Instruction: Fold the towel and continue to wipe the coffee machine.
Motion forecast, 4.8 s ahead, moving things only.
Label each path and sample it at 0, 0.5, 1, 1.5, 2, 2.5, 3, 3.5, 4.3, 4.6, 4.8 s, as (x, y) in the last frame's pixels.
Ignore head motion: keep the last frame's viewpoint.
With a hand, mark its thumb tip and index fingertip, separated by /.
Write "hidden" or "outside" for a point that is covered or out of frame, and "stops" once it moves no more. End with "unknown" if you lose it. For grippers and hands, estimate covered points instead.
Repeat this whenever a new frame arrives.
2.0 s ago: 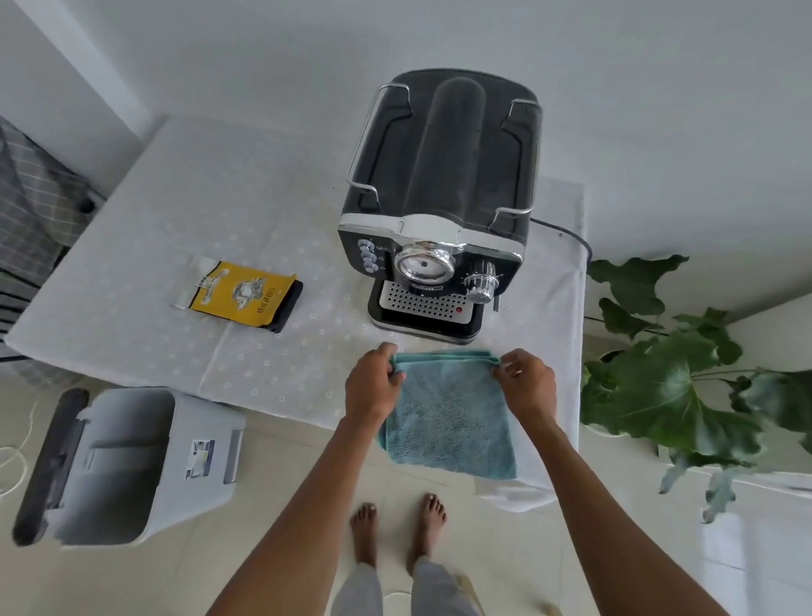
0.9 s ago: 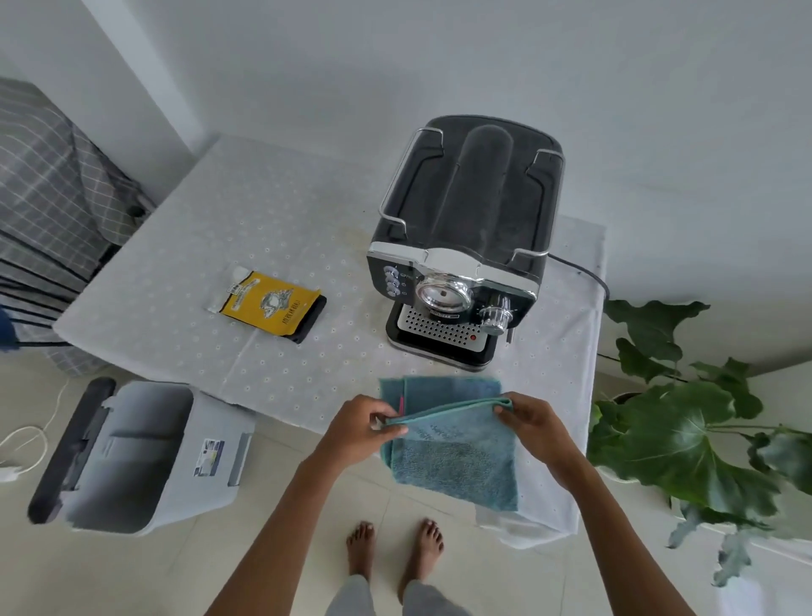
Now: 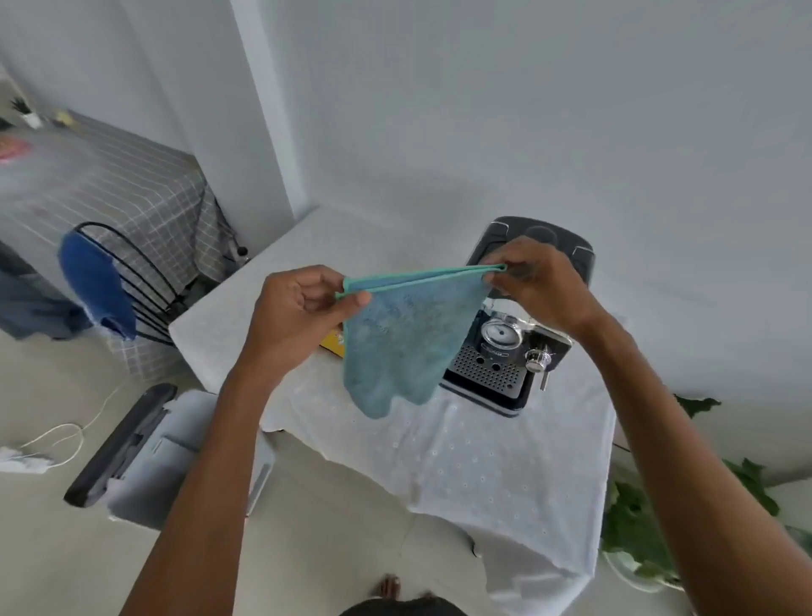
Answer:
teal microfiber towel: (409, 334) (466, 438) (507, 461) (506, 468) (506, 468) (509, 474) (505, 473) (501, 476) (511, 467) (530, 463) (538, 459)
left hand: (368, 297)/(356, 296) (512, 504)/(499, 500) (592, 544)/(582, 546) (423, 457)/(414, 444) (422, 455)/(402, 470) (412, 465)/(401, 470) (416, 427)/(407, 423) (442, 400)/(432, 395) (454, 393)/(444, 394) (514, 425)/(508, 418) (540, 443)/(537, 432)
right hand: (486, 279)/(477, 273) (580, 441)/(566, 426) (631, 467)/(623, 459) (601, 537)/(602, 526) (600, 543)/(611, 557) (616, 561)/(621, 570) (624, 526)/(630, 521) (603, 480)/(610, 479) (617, 468)/(616, 481) (573, 454)/(570, 448) (559, 450)/(553, 436)

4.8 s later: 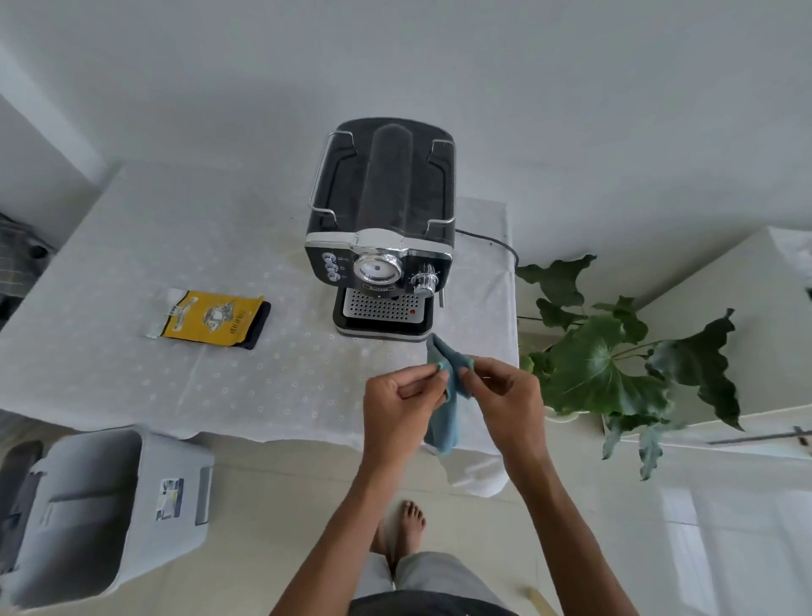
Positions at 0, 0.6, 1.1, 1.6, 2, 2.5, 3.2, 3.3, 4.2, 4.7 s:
teal microfiber towel: (447, 391) (431, 423) (432, 398) (420, 354) (379, 348) (396, 306) (380, 65) (379, 140) (414, 141) (412, 159)
left hand: (444, 376)/(440, 363) (423, 383)/(440, 368) (408, 377)/(400, 330) (361, 344)/(361, 324) (338, 283)/(341, 289) (335, 253)/(336, 245) (312, 84)/(317, 70) (308, 158)/(315, 147) (324, 145)/(322, 134) (321, 144)/(320, 132)
right hand: (465, 373)/(456, 362) (442, 384)/(438, 372) (465, 372)/(444, 375) (509, 336)/(482, 341) (498, 284)/(453, 276) (474, 251)/(462, 239) (452, 85)/(451, 88) (437, 162)/(439, 171) (354, 128)/(351, 108) (362, 148)/(380, 112)

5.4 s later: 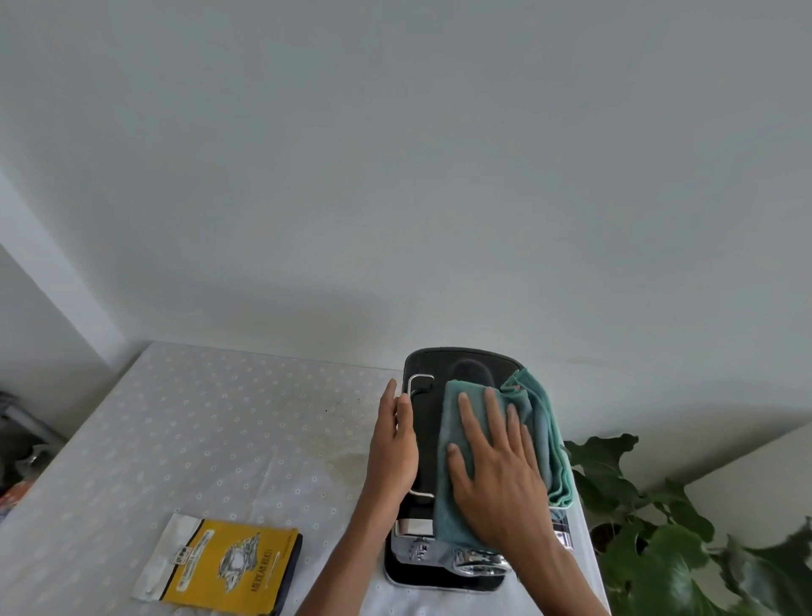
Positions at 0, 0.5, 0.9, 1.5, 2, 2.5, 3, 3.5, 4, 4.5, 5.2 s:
teal microfiber towel: (501, 445) (483, 447) (482, 444) (466, 415) (460, 433) (458, 438) (453, 432) (491, 448) outside outside (515, 541)
black and chrome coffee machine: (463, 470) (463, 470) (471, 482) (467, 438) (467, 457) (456, 473) (451, 482) (450, 447) stops
left hand: (403, 393)/(395, 372) (408, 396)/(400, 373) (440, 401)/(410, 371) (485, 381)/(481, 323) (489, 402)/(497, 359) (442, 382)/(433, 368) (429, 384)/(418, 377) (478, 410)/(461, 399) outside/(573, 593) outside/(501, 607) (450, 537)/(450, 524)
right hand: (454, 446)/(468, 391) (474, 409)/(467, 377) (515, 407)/(546, 377) (461, 451)/(537, 395) (415, 486)/(492, 428) (498, 387)/(489, 357) (483, 381)/(469, 354) (557, 403)/(542, 403) (714, 576)/(693, 575) (610, 615)/(594, 605) (531, 529)/(560, 532)

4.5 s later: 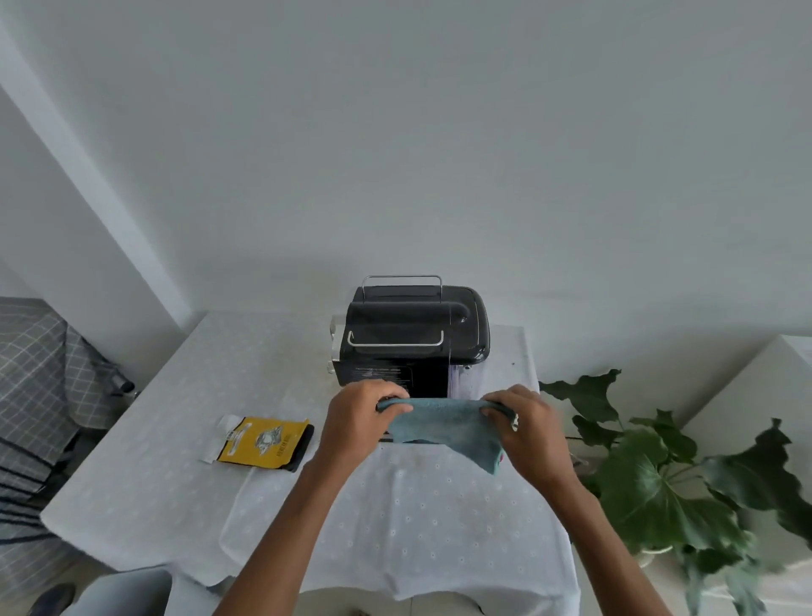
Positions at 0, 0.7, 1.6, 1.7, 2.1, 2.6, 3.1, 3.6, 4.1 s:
teal microfiber towel: (444, 427) (442, 384) (421, 396) (441, 405) (430, 403) (420, 426) (434, 412) (460, 416) (501, 380)
left hand: (410, 404)/(408, 395) (385, 368)/(387, 363) (421, 335)/(453, 327) (423, 337)/(455, 328) (425, 345)/(455, 331) (425, 347)/(456, 332) (425, 345)/(455, 333) (434, 340)/(461, 331) (488, 322)/(488, 299)
right hand: (491, 409)/(481, 404) (448, 370)/(476, 379) (424, 369)/(456, 377) (456, 380)/(485, 382) (430, 379)/(459, 387) (428, 399)/(454, 412) (434, 387)/(462, 390) (461, 393)/(485, 392) (502, 347)/(493, 326)

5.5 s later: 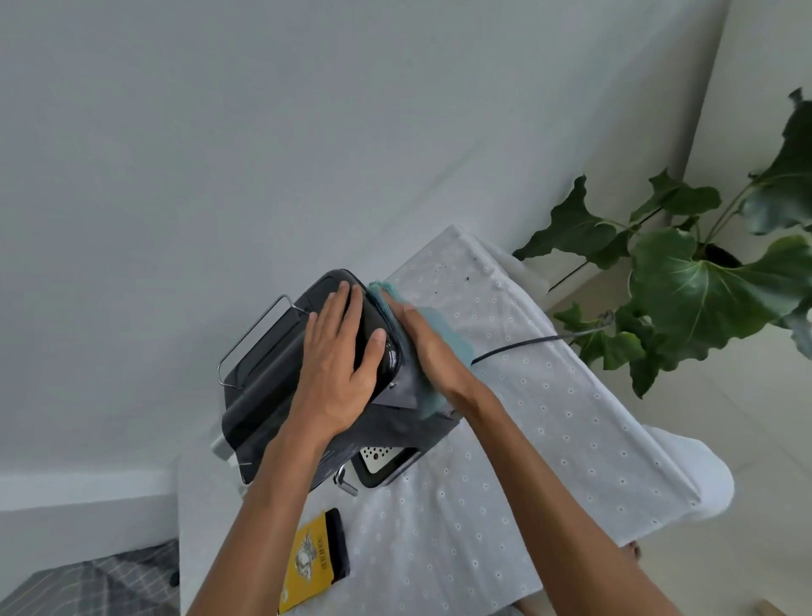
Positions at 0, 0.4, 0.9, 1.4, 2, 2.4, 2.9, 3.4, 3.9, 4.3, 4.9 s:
teal microfiber towel: (434, 340) (463, 362) (466, 349) (443, 329) (439, 324) (397, 297) (439, 340) (439, 326) (389, 297) (397, 322) (396, 314)
left hand: (378, 331)/(356, 285) (380, 331)/(356, 284) (384, 329)/(355, 283) (383, 330)/(355, 286) (381, 329)/(352, 284) (377, 328)/(352, 285) (376, 325)/(353, 284) (377, 327)/(350, 283) (374, 323)/(336, 283) (364, 318)/(322, 284) (341, 317)/(318, 287)
right hand: (403, 310)/(369, 304) (430, 344)/(408, 327) (433, 337)/(430, 327) (425, 306)/(410, 313) (412, 291)/(390, 307) (392, 282)/(360, 284) (395, 320)/(385, 299) (423, 324)/(412, 327) (393, 292)/(384, 315) (402, 299)/(374, 303) (383, 294)/(365, 300)

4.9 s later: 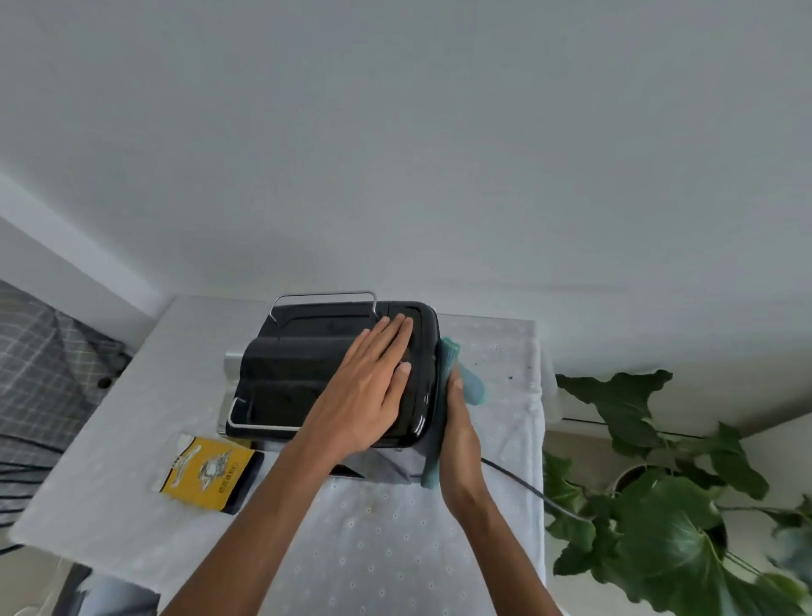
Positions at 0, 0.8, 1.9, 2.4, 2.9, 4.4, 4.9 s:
teal microfiber towel: (448, 394) (444, 351) (444, 347) (410, 332) (427, 353) (437, 444) (445, 454)
left hand: (406, 362)/(407, 318) (385, 333)/(366, 303) (403, 304)/(347, 295) (399, 306)/(348, 297) (399, 305)/(345, 296) (394, 319)/(353, 301) (314, 348)/(327, 323)
right hand: (454, 374)/(432, 356) (447, 308)/(420, 296) (402, 320)/(392, 349) (403, 329)/(388, 352) (411, 345)/(401, 356) (450, 420)/(429, 403) (458, 419)/(447, 418)

